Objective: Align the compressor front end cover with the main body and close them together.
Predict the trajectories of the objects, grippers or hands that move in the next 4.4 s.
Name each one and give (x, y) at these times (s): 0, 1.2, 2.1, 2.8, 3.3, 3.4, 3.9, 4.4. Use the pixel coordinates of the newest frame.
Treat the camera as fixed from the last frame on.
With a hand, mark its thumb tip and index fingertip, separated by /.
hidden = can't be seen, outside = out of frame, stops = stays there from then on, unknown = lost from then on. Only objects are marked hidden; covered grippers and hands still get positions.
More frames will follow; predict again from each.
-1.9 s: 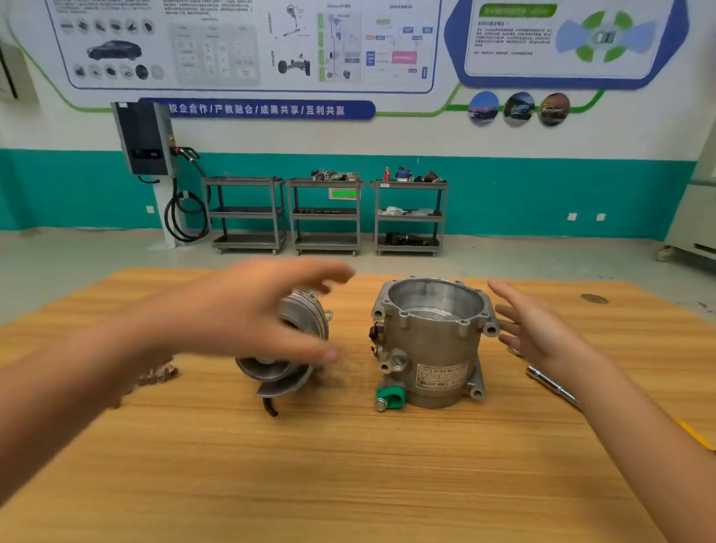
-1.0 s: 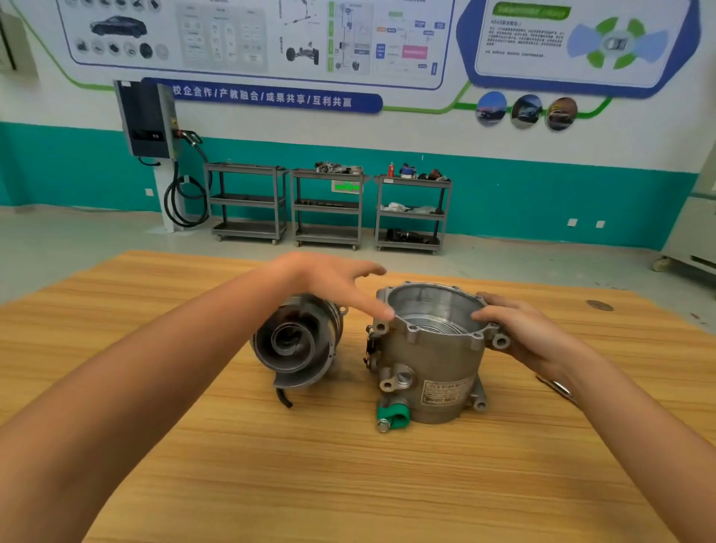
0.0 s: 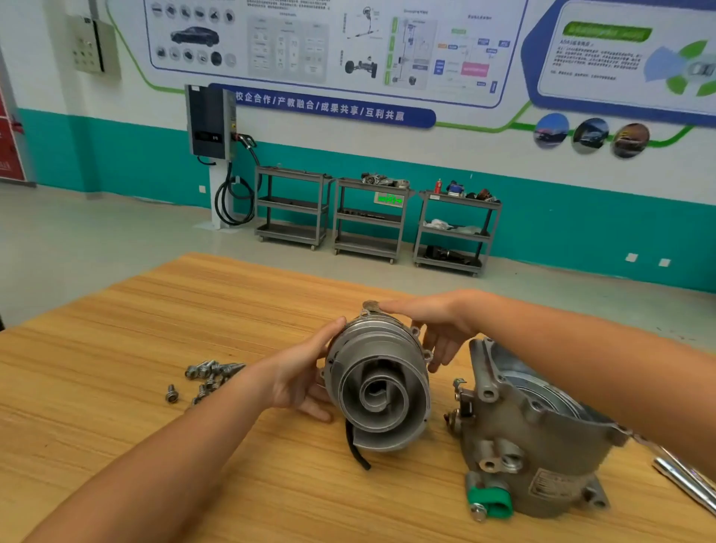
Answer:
compressor front end cover with pulley and scroll: (377, 375) (376, 350) (629, 306) (610, 332) (606, 335) (606, 336) (603, 336) (613, 336)
left hand: (348, 321)/(348, 355) (349, 294)/(348, 308) (560, 289)/(566, 217) (580, 351)/(569, 259) (570, 323)/(571, 265) (581, 319)/(573, 261) (599, 317)/(588, 271) (643, 313)/(593, 261)
right hand: (373, 302)/(407, 330) (343, 287)/(353, 310) (609, 249)/(651, 210) (605, 319)/(635, 274) (578, 324)/(629, 262) (582, 324)/(632, 252) (580, 337)/(633, 252) (606, 332)/(585, 256)

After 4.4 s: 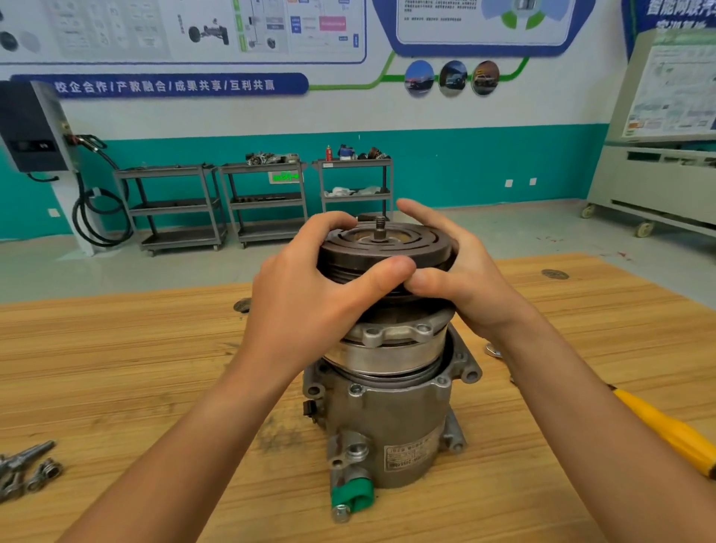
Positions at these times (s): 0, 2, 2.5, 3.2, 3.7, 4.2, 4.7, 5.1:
compressor front end cover with pulley and scroll: (386, 297) (371, 293) (370, 294) (368, 295) (390, 296) (389, 314) stops
left hand: (405, 262)/(372, 211) (348, 252)/(368, 205) unknown
right hand: (392, 289)/(389, 203) (346, 276)/(432, 189) (431, 261)/(416, 272) (428, 228)/(414, 242) (379, 292)/(411, 209) (389, 329)/(408, 247) (423, 387)/(456, 276) (397, 416)/(446, 308)

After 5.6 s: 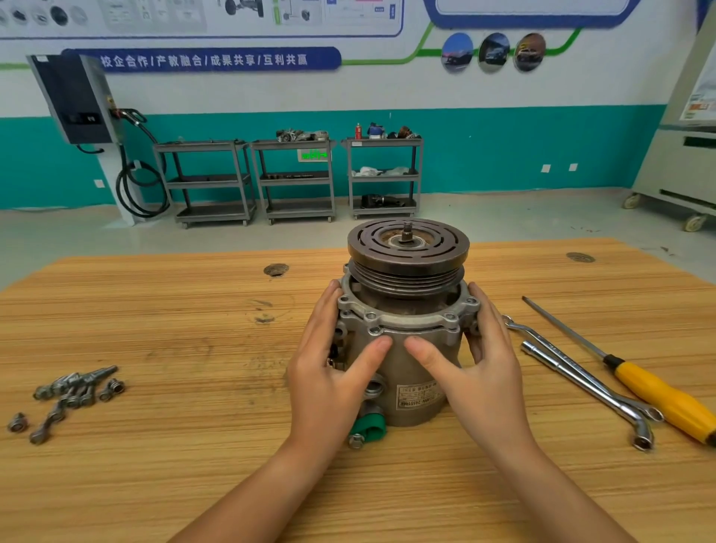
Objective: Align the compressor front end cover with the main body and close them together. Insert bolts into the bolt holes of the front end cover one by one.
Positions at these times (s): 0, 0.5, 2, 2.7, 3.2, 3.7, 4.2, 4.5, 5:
compressor main body with green cap: (403, 376) (405, 374) (391, 342) (382, 350) stops
compressor front end cover with pulley and scroll: (406, 273) (407, 272) (390, 259) stops
steel bolt: hidden hidden hidden (6, 440) (29, 427) (319, 254) (336, 275) (338, 282) (336, 281)
left hand: (386, 338)/(341, 279) (387, 329)/(347, 279) (342, 293)/(337, 283) (276, 328)/(277, 306) (48, 425)/(27, 432) (329, 268)/(342, 238) (332, 277)/(346, 262) (331, 282)/(348, 265) (148, 305)/(150, 281)
right hand: (411, 348)/(459, 272) (410, 349)/(451, 272) (366, 336)/(438, 266) (371, 343)/(442, 263) (386, 336)/(458, 260) (386, 340)/(454, 264) (388, 341)/(451, 262) (381, 335)/(452, 264) (387, 335)/(450, 265)

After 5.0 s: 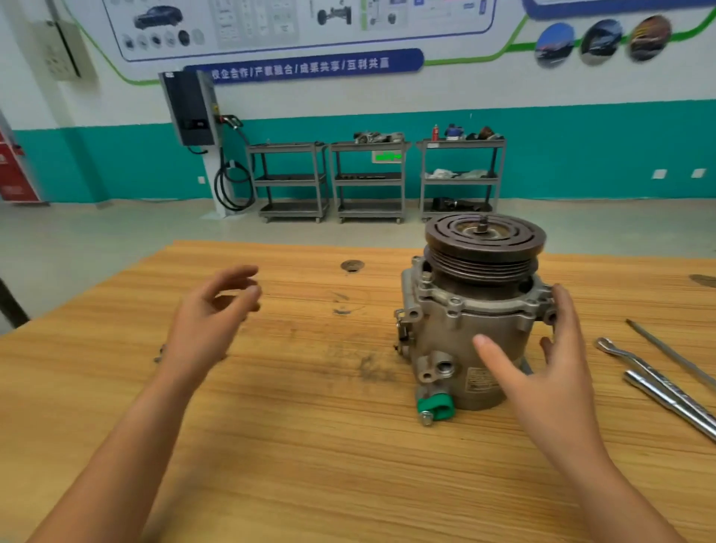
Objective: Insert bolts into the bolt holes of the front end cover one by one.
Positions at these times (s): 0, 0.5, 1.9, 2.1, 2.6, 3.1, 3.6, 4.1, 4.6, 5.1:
compressor main body with green cap: (467, 355) (467, 355) (467, 355) (467, 355) (467, 355) (467, 355) (467, 355) (482, 363) (454, 386) (453, 386)
compressor front end cover with pulley and scroll: (481, 261) (481, 261) (481, 261) (481, 261) (481, 261) (481, 261) (481, 261) (481, 258) (474, 280) (473, 280)
steel bolt: (156, 362) (154, 359) (469, 290) (470, 293) (396, 263) stops
steel bolt: hidden hidden (199, 368) (199, 368) (183, 364) (174, 361) (412, 310) (524, 308) (456, 325) (459, 315)
left hand: (258, 285)/(262, 264) (167, 360)/(166, 350) (469, 285)/(467, 300) (459, 289)/(465, 295) (236, 353)/(244, 346) (186, 365)/(170, 365) (395, 316)/(411, 295) (500, 313)/(515, 298) (447, 322)/(457, 300) (455, 308)/(469, 280)
right hand: (475, 339)/(551, 274) (478, 339)/(555, 277) (484, 333)/(561, 275) (485, 332)/(559, 272) (490, 329)/(549, 282) (495, 338)/(549, 288) (584, 282)/(580, 275) (532, 247)/(503, 259) (544, 296)/(521, 287) (546, 301)/(528, 288)

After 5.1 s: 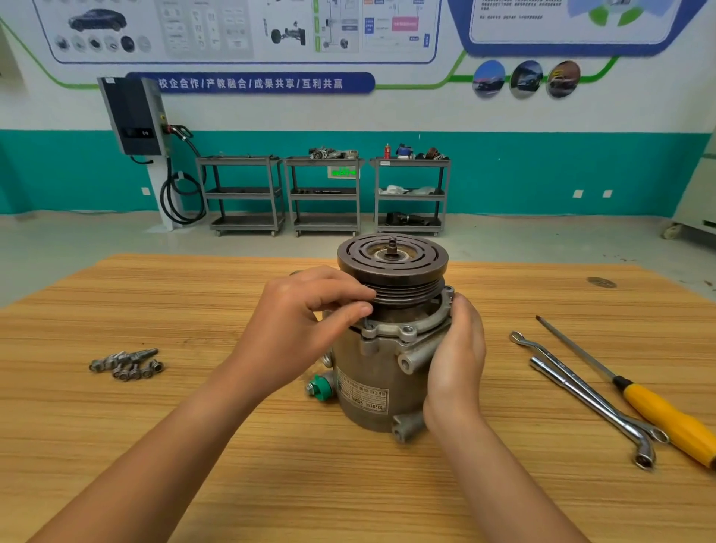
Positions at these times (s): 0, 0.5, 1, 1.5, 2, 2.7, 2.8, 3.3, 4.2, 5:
compressor main body with green cap: (381, 378) (384, 381) (383, 381) (377, 379) (359, 340) (367, 335) stops
compressor front end cover with pulley and scroll: (392, 281) (392, 281) (392, 282) (385, 279) (375, 255) stops
steel bolt: (368, 308) (372, 311) (368, 320) (330, 272) stops
steel bolt: hidden hidden hidden hidden hidden (159, 362) (160, 362) (312, 276) (359, 278) (355, 284)
left hand: (371, 304)/(382, 279) (371, 303)/(374, 289) (371, 329)/(374, 295) (363, 345)/(333, 303) (342, 308)/(339, 275) (170, 364)/(173, 352) (170, 359)/(173, 352) (299, 276)/(309, 262) (359, 268)/(366, 261) (159, 304)/(163, 299)
right hand: (456, 299)/(445, 289) (456, 298)/(451, 286) (459, 298)/(456, 285) (449, 304)/(456, 291) (414, 286)/(430, 277) (424, 300)/(432, 282) (425, 301)/(434, 284) (428, 299)/(434, 283) (429, 297)/(436, 282) (426, 302)/(431, 288)

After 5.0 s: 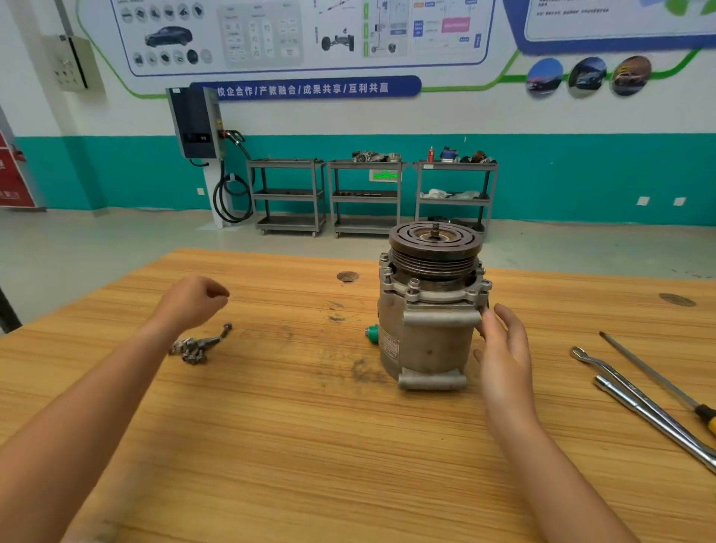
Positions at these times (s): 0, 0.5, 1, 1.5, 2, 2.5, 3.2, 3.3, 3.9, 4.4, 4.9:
steel bolt: (226, 330) (272, 287) (454, 335) (487, 275) (472, 282) stops
steel bolt: hidden hidden (209, 341) (209, 341) (209, 341) (209, 341) (206, 336) (208, 337) (224, 324) stops
left hand: (224, 296)/(227, 292) (275, 276)/(276, 273) (451, 350)/(460, 337) (308, 291)/(312, 266) (152, 305)/(166, 298) (163, 318)/(176, 313) (210, 338)/(207, 334) (217, 336)/(211, 336) (195, 336)/(200, 333) (225, 351)/(221, 347) (229, 330)/(238, 316)
right hand: (486, 309)/(489, 295) (483, 307)/(493, 292) (455, 357)/(443, 344) (483, 260)/(485, 272) (464, 274)/(468, 292) (466, 274)/(465, 285) (467, 289)/(470, 275) (466, 290)/(470, 275) (468, 292)/(472, 279) (466, 293)/(470, 278) (468, 297)/(466, 284)

